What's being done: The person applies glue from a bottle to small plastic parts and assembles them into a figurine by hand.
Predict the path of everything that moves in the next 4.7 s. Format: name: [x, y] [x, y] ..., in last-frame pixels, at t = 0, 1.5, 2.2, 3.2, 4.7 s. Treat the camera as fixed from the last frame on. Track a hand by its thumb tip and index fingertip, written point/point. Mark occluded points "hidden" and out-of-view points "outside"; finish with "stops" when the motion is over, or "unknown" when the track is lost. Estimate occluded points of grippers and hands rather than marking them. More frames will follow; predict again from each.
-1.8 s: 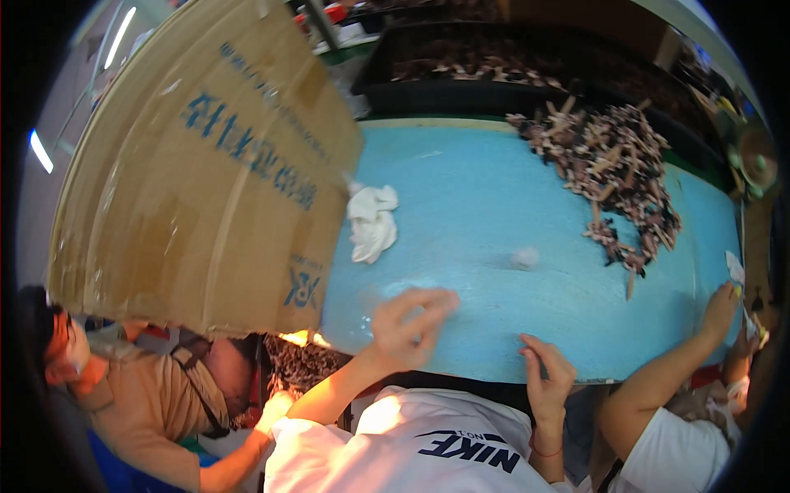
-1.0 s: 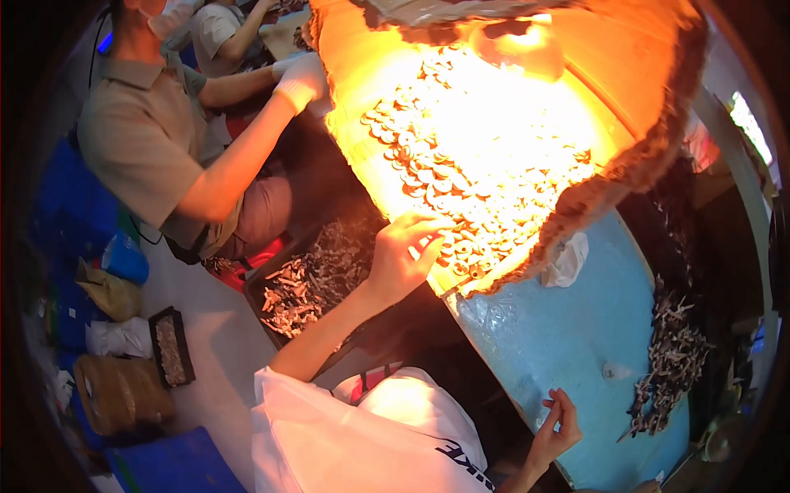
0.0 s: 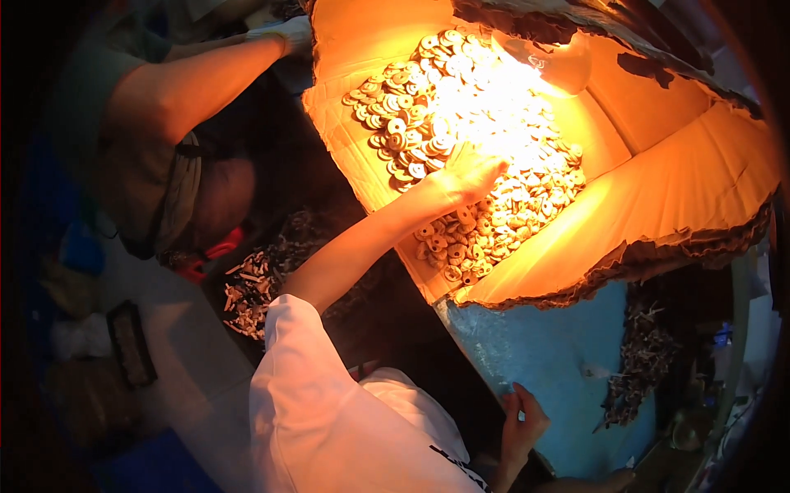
translucent glue bottle with nozzle: [597, 373] [597, 373] [597, 373] [597, 373] [608, 427]
brown plastic figurine with sword: hidden hidden hidden [562, 409] [548, 389]
left hand: [497, 170]/[507, 171] [415, 307]/[420, 309] [544, 330]/[546, 327] [552, 420]/[560, 406] [545, 398]/[552, 390]
right hand: [515, 398]/[517, 388] [506, 400]/[511, 391] [606, 406]/[621, 402] [549, 427]/[579, 418] [603, 429]/[599, 426]

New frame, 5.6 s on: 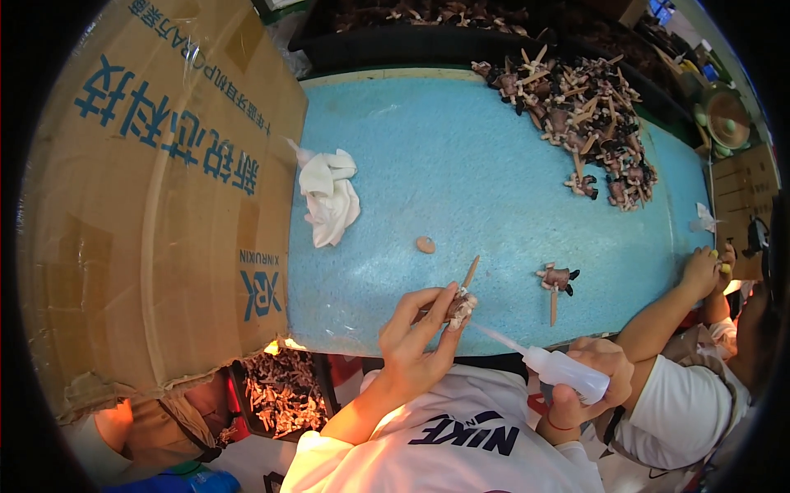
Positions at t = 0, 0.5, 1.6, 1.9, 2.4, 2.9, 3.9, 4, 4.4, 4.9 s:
brown plastic figurine with sword: [458, 308] [461, 313] [463, 316] [463, 316] [463, 316] [458, 324] stops
left hand: [455, 317]/[453, 287] [453, 321]/[458, 292] [452, 325]/[458, 296] [452, 325]/[458, 296] [453, 328]/[460, 296] [458, 335]/[458, 301] [457, 335]/[456, 305] stops
right hand: [550, 387]/[579, 359] [542, 387]/[569, 359] [534, 389]/[566, 361] [535, 398]/[569, 367] [531, 387]/[564, 360] [542, 386]/[571, 359] [536, 385]/[571, 359] [534, 384]/[570, 359] [542, 390]/[575, 361] [525, 397]/[559, 365]

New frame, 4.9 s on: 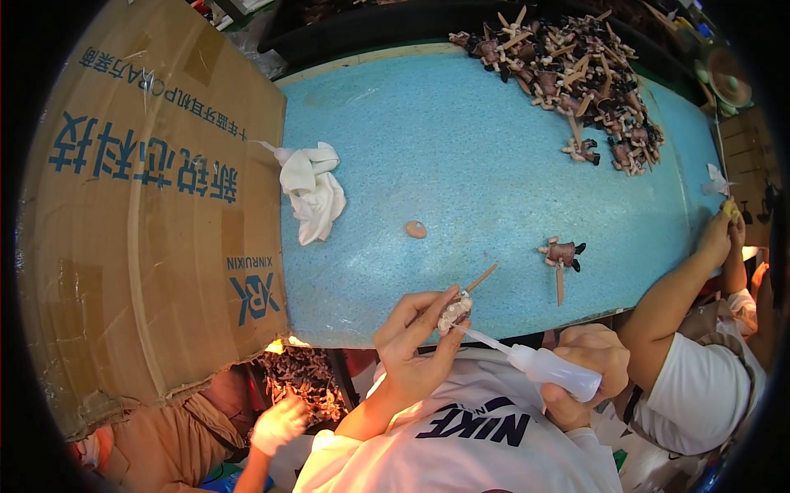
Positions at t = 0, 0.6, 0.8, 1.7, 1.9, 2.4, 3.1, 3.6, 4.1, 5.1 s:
translucent glue bottle with nozzle: [554, 371] [563, 375] [556, 372] [600, 328] [589, 277] [524, 207] [508, 191] stops
brown plastic figurine with sword: [454, 313] [453, 313] [453, 314] [447, 311] [440, 305] [377, 299] [369, 294] [361, 301] [401, 297] [456, 316]
small round tan plastic piece: [416, 229] [416, 229] [416, 229] [416, 229] [416, 229] [416, 229] [416, 229] [427, 231] [447, 261] [494, 338]
left hand: [460, 323]/[453, 293] [461, 325]/[453, 295] [464, 326]/[454, 297] [457, 323]/[453, 302] [450, 320]/[446, 301] [387, 310]/[381, 294] [381, 307]/[371, 291] [376, 310]/[367, 293] [409, 304]/[408, 292] [439, 321]/[447, 298]
right hand: [523, 391]/[560, 355] [535, 393]/[569, 358] [530, 385]/[565, 354] [595, 351]/[603, 310] [585, 295]/[584, 261] [517, 228]/[526, 189] [506, 247]/[505, 222] [449, 251]/[438, 238] [504, 294]/[497, 284] [500, 343]/[498, 323]

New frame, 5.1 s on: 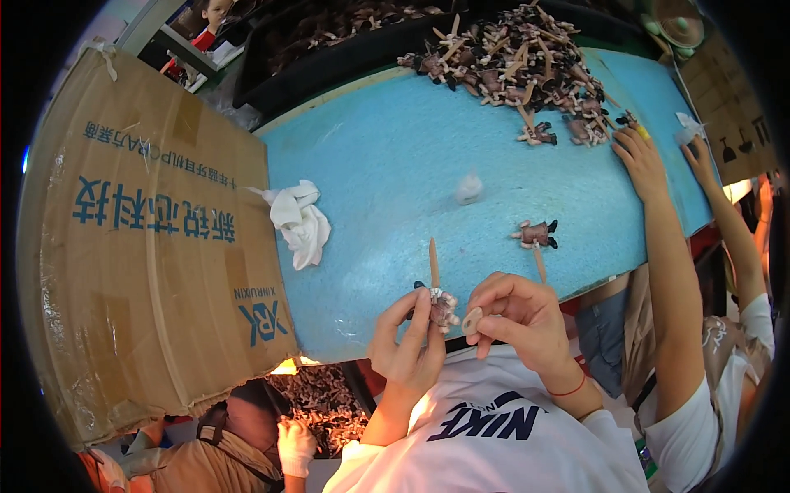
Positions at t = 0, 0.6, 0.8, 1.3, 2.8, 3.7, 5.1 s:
brown plastic figurine with sword: [439, 309] [451, 309] [453, 309] [453, 308] [477, 316] [471, 306] [464, 295]
small round tan plastic piece: [472, 320] [468, 318] [468, 316] [466, 316] [492, 332] hidden hidden
left hand: [428, 318]/[425, 292] [434, 316]/[434, 291] [435, 316]/[436, 292] [433, 313]/[437, 288] [475, 340]/[475, 291] [459, 331]/[460, 284] [464, 327]/[450, 272]
right hand: [480, 325]/[474, 306] [477, 320]/[477, 302] [478, 318]/[480, 305] [477, 316]/[478, 306] [493, 330]/[496, 271] [476, 331]/[478, 253] [469, 317]/[483, 227]

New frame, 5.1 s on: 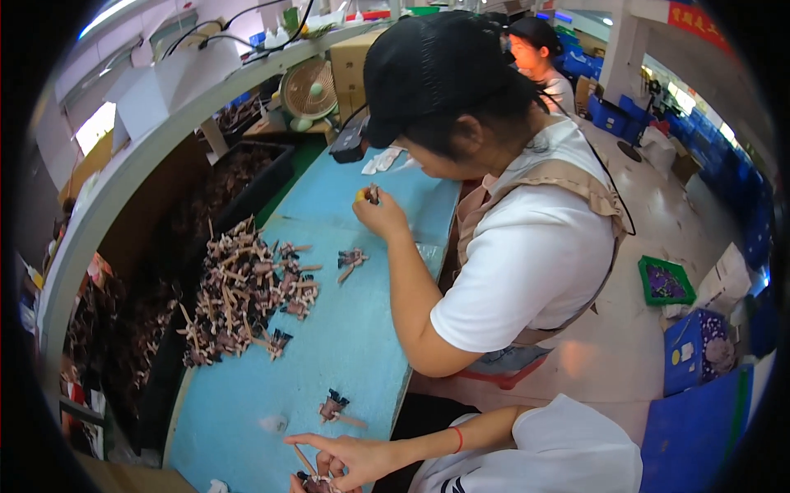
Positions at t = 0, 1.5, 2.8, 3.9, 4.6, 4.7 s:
brown plastic figurine with sword: [316, 483] [335, 477] [351, 481] [347, 486] [346, 477] [349, 477]
small round tan plastic piece: hidden [327, 485] [359, 489] hidden hidden hidden
left hand: outside/[292, 481] outside/[331, 470] [377, 482]/[331, 466] [362, 490]/[327, 478] [358, 480]/[333, 468] [359, 480]/[334, 466]
right hand: [337, 488]/[287, 441] [361, 478]/[336, 462] [370, 480]/[324, 429] [364, 486]/[319, 465] [366, 483]/[324, 457] [368, 483]/[323, 453]

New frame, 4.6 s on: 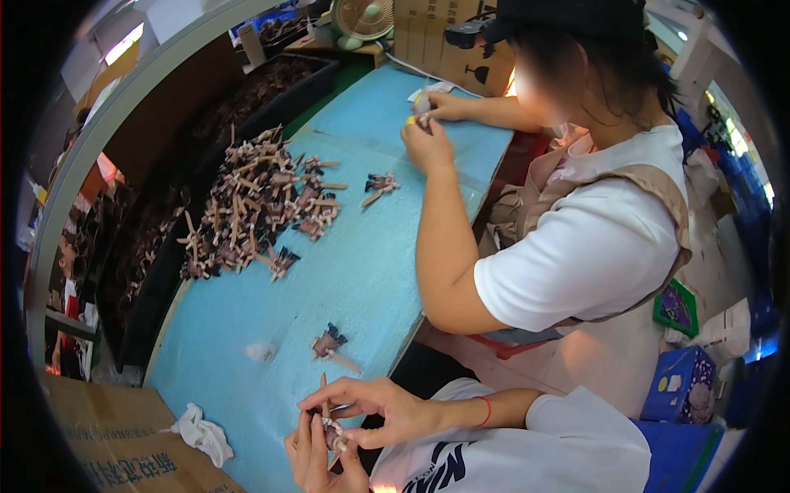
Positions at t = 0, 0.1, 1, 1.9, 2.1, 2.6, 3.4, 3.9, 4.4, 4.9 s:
brown plastic figurine with sword: [330, 431] [332, 432] [338, 433] [339, 428] [339, 426] [335, 426] [341, 422] [345, 424] [351, 432] [346, 433]
left hand: [342, 436]/[318, 419] [343, 436]/[319, 417] [353, 436]/[320, 415] [354, 434]/[323, 410] [351, 431]/[323, 408] [348, 432]/[318, 409] [357, 436]/[326, 412] [364, 442]/[327, 418] [367, 443]/[338, 418] [366, 445]/[333, 420]
right hand: [349, 441]/[309, 403] [352, 442]/[310, 399] [352, 436]/[315, 391] [355, 432]/[315, 373] [355, 430]/[315, 371] [353, 429]/[313, 370] [354, 436]/[314, 373] [358, 436]/[321, 381] stops

